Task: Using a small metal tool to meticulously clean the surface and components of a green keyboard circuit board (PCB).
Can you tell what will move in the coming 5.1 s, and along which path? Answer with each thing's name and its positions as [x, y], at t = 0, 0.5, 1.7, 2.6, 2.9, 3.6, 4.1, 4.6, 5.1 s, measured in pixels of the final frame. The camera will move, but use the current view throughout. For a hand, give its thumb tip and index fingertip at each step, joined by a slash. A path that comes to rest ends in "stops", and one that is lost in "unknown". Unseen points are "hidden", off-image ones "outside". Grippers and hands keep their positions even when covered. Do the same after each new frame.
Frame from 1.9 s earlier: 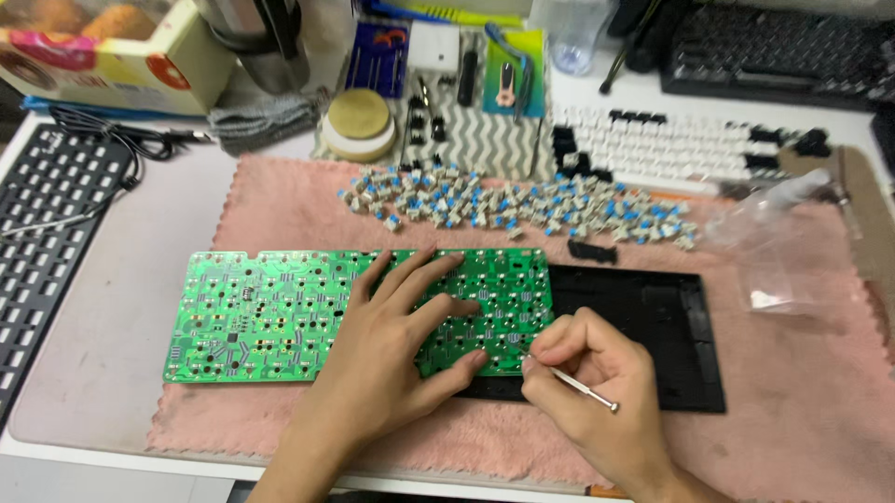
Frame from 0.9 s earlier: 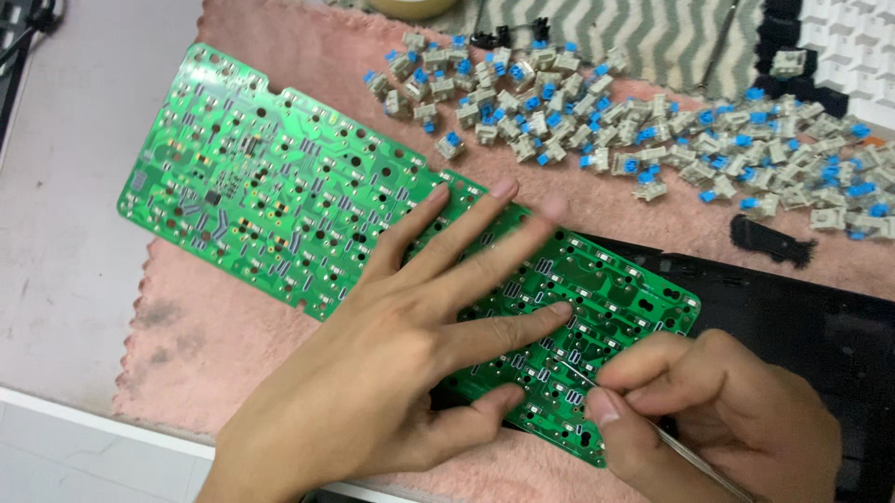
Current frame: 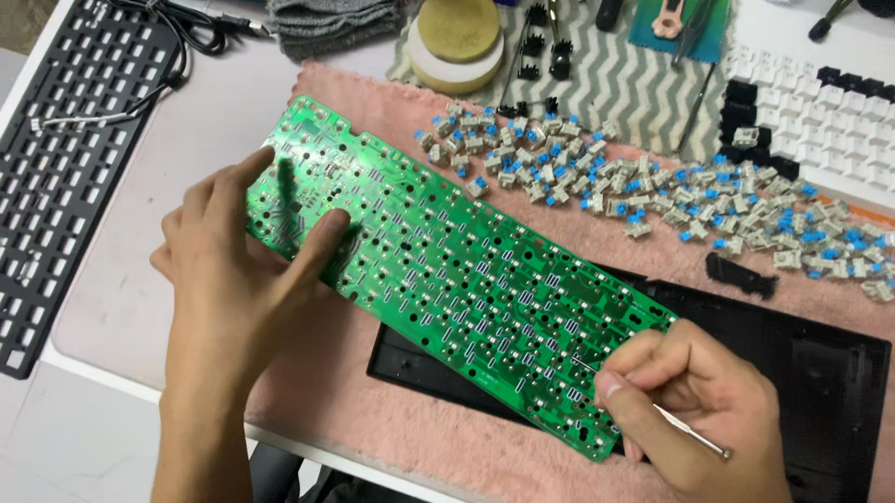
green keyboard circuit board: [450, 279] [484, 251] [459, 241] [453, 250] [454, 253] [457, 249] stops
small silver precision screwdriver: [657, 411] [654, 419] [601, 432] [614, 451] [621, 449] [618, 436] [617, 427] stops
left hand: [340, 223]/[279, 154] [345, 158]/[315, 88] [561, 325]/[499, 230] [558, 322]/[500, 230] [558, 323]/[498, 235] [558, 321]/[501, 231] stops
right hand: [602, 382]/[640, 402] [599, 399]/[637, 416] [571, 372]/[582, 419] [589, 397]/[598, 426] [586, 409]/[596, 424] [570, 392]/[608, 442] [565, 387]/[618, 435] stops

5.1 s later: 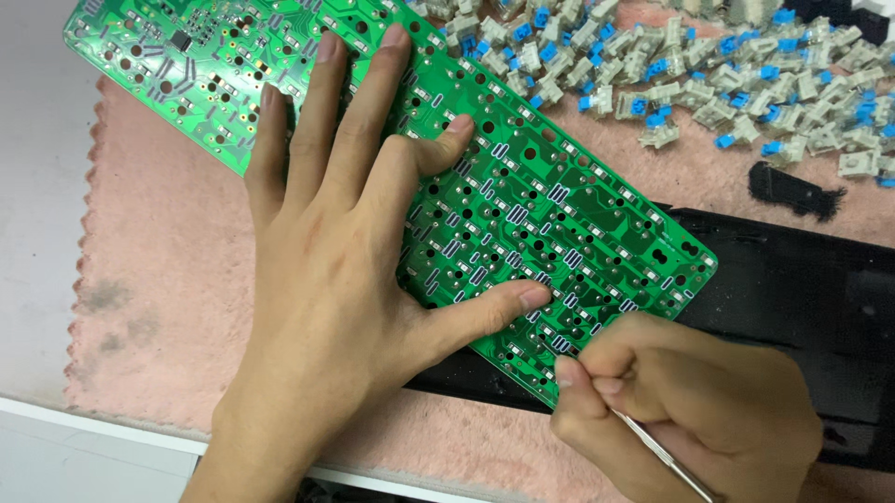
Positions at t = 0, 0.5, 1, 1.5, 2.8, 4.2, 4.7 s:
small silver precision screwdriver: [629, 425] [627, 425] [624, 429] [625, 428] [624, 425] [611, 427] [604, 428]
right hand: [557, 362]/[628, 437] [553, 359]/[634, 429] [552, 360]/[634, 437] [567, 357]/[602, 417] [577, 366]/[582, 390] [577, 368]/[567, 398] [567, 377]/[595, 402]

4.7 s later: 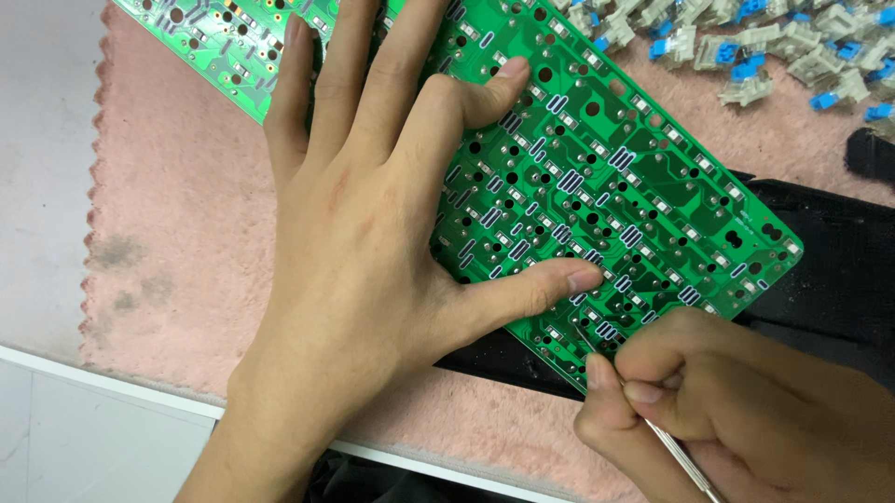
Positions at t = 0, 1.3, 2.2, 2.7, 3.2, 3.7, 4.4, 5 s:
small silver precision screwdriver: [653, 426] [661, 427] [661, 429] [665, 434] [667, 432] [666, 428] [667, 431] [673, 426]
left hand: [608, 273]/[510, 83] [608, 273]/[514, 91] [605, 279]/[503, 110] [605, 282]/[505, 115] [610, 283]/[506, 107] [610, 282]/[509, 113] [607, 287]/[507, 113] [612, 285]/[508, 104]
right hand: [610, 367]/[647, 398] [625, 347]/[644, 400] [627, 356]/[640, 400] [614, 361]/[643, 416] [615, 368]/[614, 400] [628, 359]/[658, 399] [625, 370]/[617, 394] [606, 359]/[671, 441]

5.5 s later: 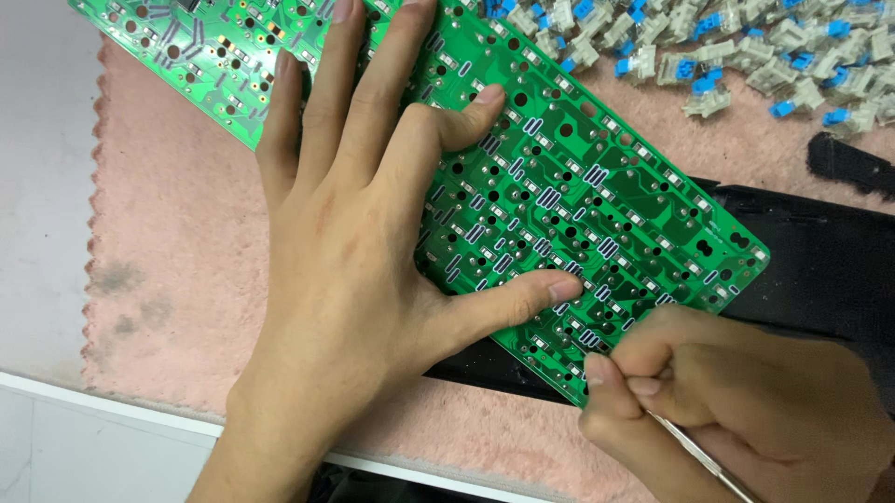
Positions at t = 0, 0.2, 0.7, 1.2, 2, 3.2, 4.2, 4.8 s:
green keyboard circuit board: [417, 159] [419, 159] [420, 160] [422, 161] [422, 154] [433, 174] [421, 160] [419, 148]
small silver precision screwdriver: [663, 422] [664, 422] [663, 425] [661, 423] [656, 423] outside [842, 316] [845, 318]
small black cloth scrap: [852, 163] [852, 163] [852, 163] [852, 163] [852, 163] [880, 146] [685, 331] [654, 362]
left hand: [588, 279]/[489, 123] [591, 284]/[495, 120] [593, 283]/[495, 123] [591, 287]/[497, 123] [591, 284]/[498, 115] [647, 301]/[523, 109] [648, 269]/[506, 110] [651, 263]/[505, 105]
right hand: [590, 363]/[666, 434] [580, 363]/[684, 438] [587, 359]/[668, 435] [598, 361]/[647, 427] [587, 353]/[687, 438] outside [705, 390]/[744, 425] [705, 420]/[740, 462]

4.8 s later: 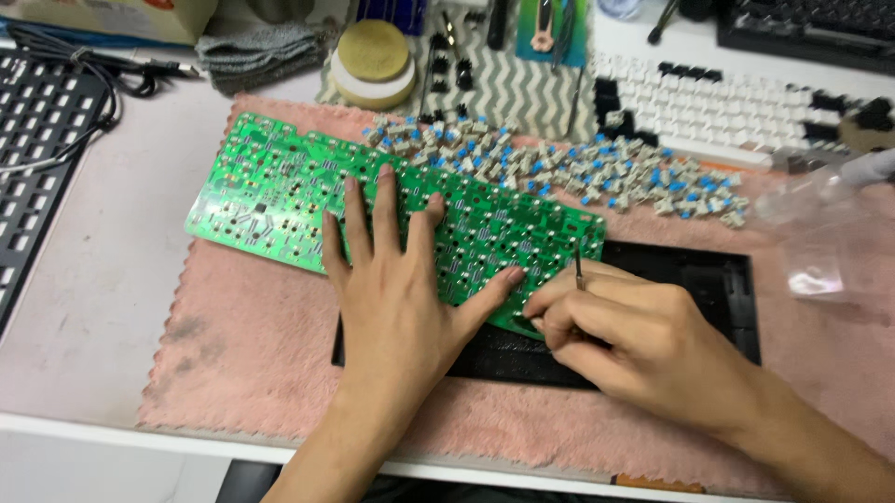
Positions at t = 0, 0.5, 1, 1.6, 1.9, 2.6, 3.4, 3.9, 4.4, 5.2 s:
green keyboard circuit board: [397, 226] [396, 224] [395, 229] [395, 224] [395, 224] [405, 214] [407, 208] stops
small silver precision screwdriver: [578, 268] [603, 266] [740, 162] [744, 182] [689, 249] [611, 311] [580, 340] [586, 328] [585, 334] [582, 316]
small black cloth scrap: [529, 323] [584, 255] [631, 197] [627, 215] stops
right hand: [546, 332]/[563, 346] [557, 327]/[573, 344] [656, 200]/[656, 185] [685, 199]/[688, 145] [670, 241]/[598, 237] [563, 307]/[596, 314] [545, 328]/[580, 332] [541, 310]/[577, 333] [545, 316]/[579, 341] [534, 305]/[573, 326]

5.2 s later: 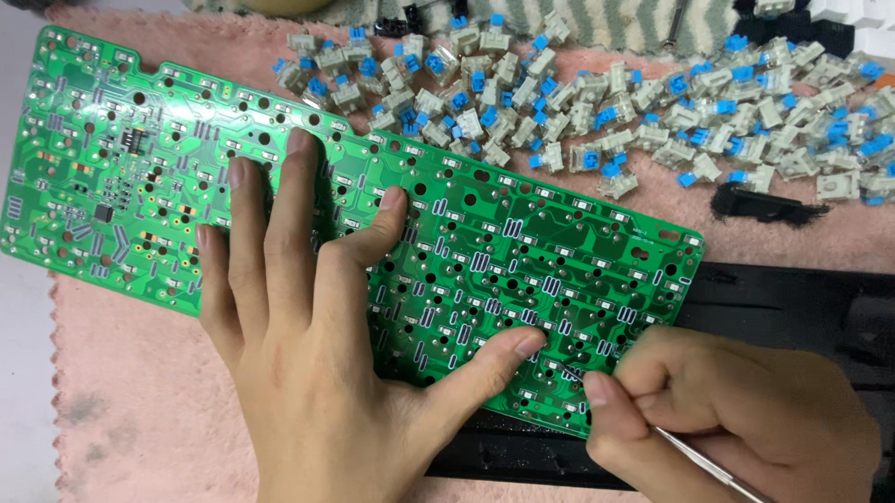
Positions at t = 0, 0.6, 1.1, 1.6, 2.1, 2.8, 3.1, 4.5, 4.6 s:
green keyboard circuit board: [350, 235] [342, 239] [335, 236] [337, 236] [338, 243] stops
small silver precision screwdriver: [663, 433] [667, 435] [659, 431] [656, 436] [672, 451] [656, 462] stops
left hand: [540, 331]/[399, 211] [535, 333]/[394, 211] [539, 334]/[394, 213] [536, 333]/[396, 218] [533, 338]/[392, 215] [550, 361]/[393, 213] [552, 361]/[392, 214] [550, 366]/[391, 217] [551, 370]/[395, 218]
right hand: [576, 386]/[646, 451] [585, 382]/[663, 449] [566, 381]/[643, 453] [563, 382]/[643, 464] [610, 403]/[656, 469] [569, 398]/[652, 475] [568, 403]/[668, 480] [585, 412]/[645, 466] [586, 406]/[658, 457]

